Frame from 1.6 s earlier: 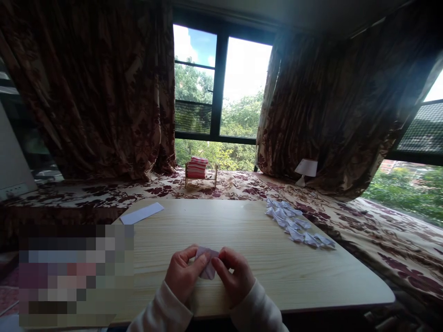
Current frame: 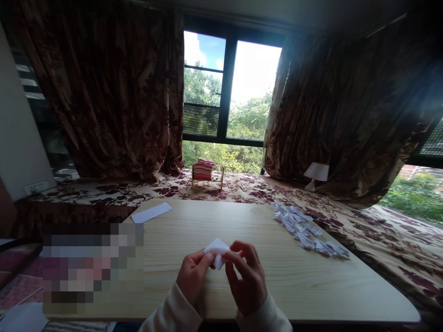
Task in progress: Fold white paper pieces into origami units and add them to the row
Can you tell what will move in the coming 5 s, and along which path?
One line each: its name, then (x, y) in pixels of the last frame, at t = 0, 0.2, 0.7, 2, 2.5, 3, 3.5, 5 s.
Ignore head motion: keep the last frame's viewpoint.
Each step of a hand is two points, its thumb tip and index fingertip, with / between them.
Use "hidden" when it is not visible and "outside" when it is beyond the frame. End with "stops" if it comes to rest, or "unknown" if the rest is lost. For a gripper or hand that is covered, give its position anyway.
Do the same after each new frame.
left hand: (217, 250)/(219, 267) (214, 248)/(216, 264) (215, 249)/(216, 264) (219, 254)/(219, 269) (221, 261)/(224, 267) (219, 257)/(222, 256) (219, 258)/(223, 255) (220, 258)/(220, 263)
right hand: (234, 260)/(221, 256) (229, 265)/(217, 258) (225, 264)/(217, 267) (225, 262)/(221, 266) (227, 259)/(224, 262) (229, 257)/(228, 266) (222, 258)/(222, 265) (225, 256)/(225, 262)

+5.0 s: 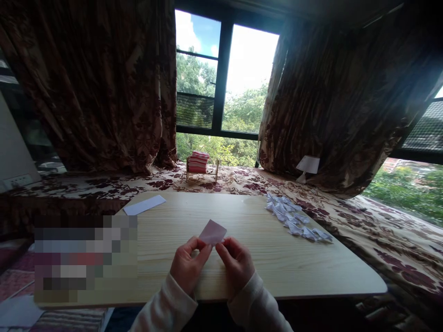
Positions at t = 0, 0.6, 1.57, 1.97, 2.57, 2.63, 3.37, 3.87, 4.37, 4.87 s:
folded white paper origami piece: (213, 233) (216, 237) (225, 235) (214, 248) (216, 251) (215, 249) (214, 249) (215, 254) (218, 262) (209, 247)
left hand: (211, 245)/(212, 250) (216, 250)/(216, 259) (214, 249)/(218, 245) (202, 238)/(213, 247) (208, 241)/(216, 244) (208, 241)/(216, 245) (213, 245)/(215, 250) (221, 252)/(222, 257) (224, 260)/(225, 271) (212, 244)/(215, 246)
right hand: (217, 244)/(217, 249) (215, 246)/(215, 250) (223, 244)/(221, 251) (223, 246)/(216, 241) (224, 241)/(218, 250) (224, 240)/(218, 248) (222, 244)/(221, 254) (220, 249)/(217, 250) (223, 248)/(225, 262) (220, 246)/(219, 254)

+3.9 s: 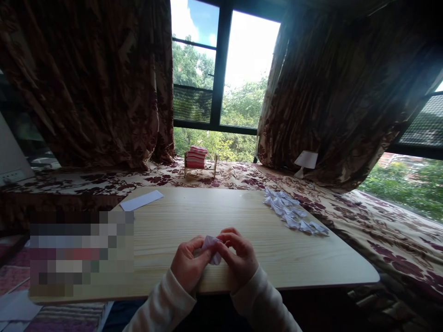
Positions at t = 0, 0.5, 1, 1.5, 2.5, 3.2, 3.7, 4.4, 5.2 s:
folded white paper origami piece: (213, 248) (215, 256) (207, 241) (215, 237) (213, 233) (213, 247) (212, 248) (211, 250) (209, 251)
left hand: (218, 246)/(220, 251) (222, 254)/(222, 264) (210, 238)/(213, 241) (205, 234)/(210, 233) (213, 240)/(210, 249) (213, 240)/(216, 238) (213, 241)/(217, 239) (211, 239)/(217, 243) (208, 238)/(214, 242)
right hand: (217, 243)/(215, 244) (221, 242)/(222, 256) (217, 240)/(217, 248) (223, 238)/(222, 240) (225, 236)/(223, 233) (222, 240)/(220, 238) (223, 242)/(220, 242) (220, 244)/(211, 243) (220, 247)/(208, 243)

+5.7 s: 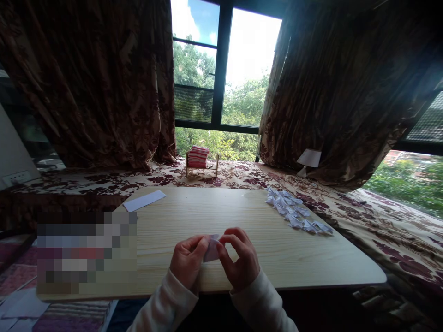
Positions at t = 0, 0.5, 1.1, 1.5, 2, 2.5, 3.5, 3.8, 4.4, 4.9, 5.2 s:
folded white paper origami piece: (212, 248) (215, 247) (215, 248) (217, 245) (217, 247) (218, 243) (210, 234) (213, 234) (215, 235) (218, 235) (219, 234)
left hand: (210, 237)/(215, 243) (215, 241)/(216, 243) (211, 242)/(213, 243) (215, 243)/(217, 241) (216, 244)/(218, 244) (211, 239)/(213, 239) (204, 234)/(207, 237) (207, 236)/(211, 237) (212, 239)/(217, 241) (216, 243)/(220, 246) (218, 245)/(220, 247)
right hand: (223, 245)/(219, 247) (222, 241)/(219, 248) (224, 241)/(221, 250) (226, 241)/(223, 234) (223, 242)/(220, 248) (232, 235)/(226, 233) (224, 247)/(214, 236) (219, 247)/(211, 242) (220, 244)/(215, 242) (222, 242)/(221, 243) (223, 241)/(222, 243)

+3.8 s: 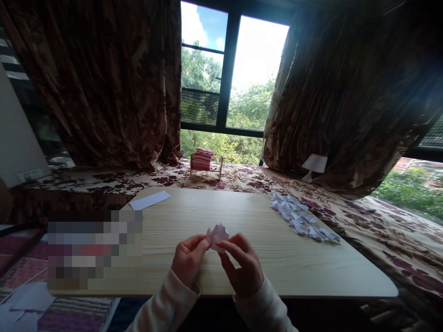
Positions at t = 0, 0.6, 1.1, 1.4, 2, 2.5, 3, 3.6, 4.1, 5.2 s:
left hand: (212, 238)/(216, 240) (217, 242)/(222, 243) (221, 245)/(225, 249) (223, 248)/(225, 250) (216, 242)/(219, 242) (224, 249)/(225, 255) (222, 246)/(222, 251) (224, 247)/(225, 253) (227, 251)/(232, 251) (228, 249)/(231, 252)
right hand: (224, 250)/(216, 244) (225, 247)/(220, 245) (227, 245)/(226, 246) (228, 244)/(227, 246) (226, 243)/(227, 247) (225, 244)/(227, 250) (233, 239)/(239, 232) (230, 243)/(227, 239) (231, 241)/(227, 242) (223, 244)/(225, 248)

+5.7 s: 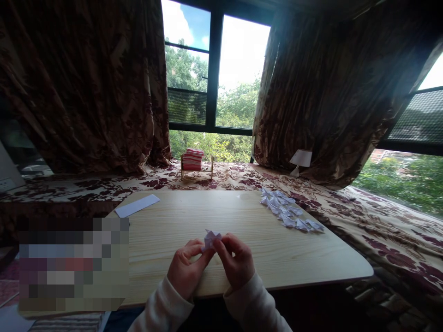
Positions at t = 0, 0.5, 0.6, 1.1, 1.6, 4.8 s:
folded white paper origami piece: (211, 241) (212, 241) (215, 241) (214, 243) (214, 251) hidden
left hand: (216, 250)/(220, 252) (214, 248)/(219, 250) (215, 249)/(219, 256) (207, 244)/(209, 256) (208, 246)/(211, 249) (168, 184)/(166, 181)
right hand: (216, 240)/(215, 251) (228, 233)/(220, 239) (229, 234)/(222, 235) (227, 234)/(224, 239) (216, 244)/(216, 248) (234, 235)/(230, 239)

